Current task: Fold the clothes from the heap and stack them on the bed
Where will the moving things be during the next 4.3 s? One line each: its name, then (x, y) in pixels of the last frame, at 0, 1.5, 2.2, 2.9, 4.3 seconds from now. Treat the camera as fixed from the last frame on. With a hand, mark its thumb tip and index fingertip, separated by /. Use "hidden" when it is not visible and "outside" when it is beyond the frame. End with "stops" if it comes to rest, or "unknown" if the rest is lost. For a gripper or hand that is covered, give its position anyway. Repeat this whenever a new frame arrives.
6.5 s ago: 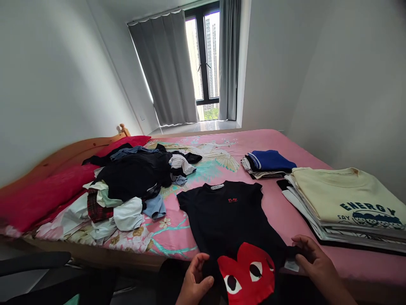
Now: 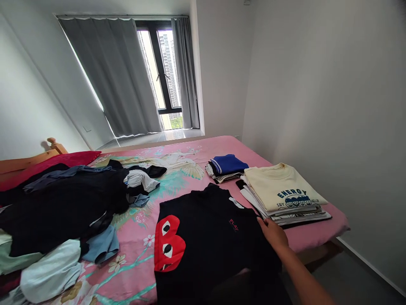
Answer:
black T-shirt with red heart: (209, 246) (194, 231) (201, 234) stops
right hand: (259, 219)/(262, 226) (242, 169)/(239, 167) (249, 238)/(255, 245) (258, 230)/(260, 231) (260, 230)/(260, 229)

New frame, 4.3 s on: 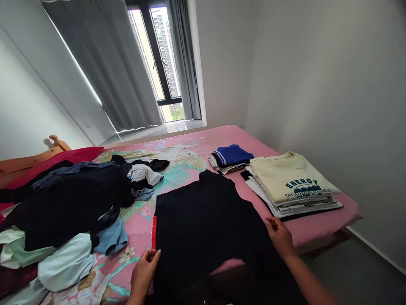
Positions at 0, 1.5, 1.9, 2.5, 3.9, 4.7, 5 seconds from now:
black T-shirt with red heart: (206, 229) (201, 227) (204, 229) (208, 232) (211, 247) (204, 225) (206, 226)
right hand: (267, 221)/(266, 219) (235, 211)/(234, 201) (286, 241)/(288, 241) (267, 256)/(264, 258) (278, 237)/(272, 238) (264, 233)/(264, 225) (264, 231)/(264, 228)

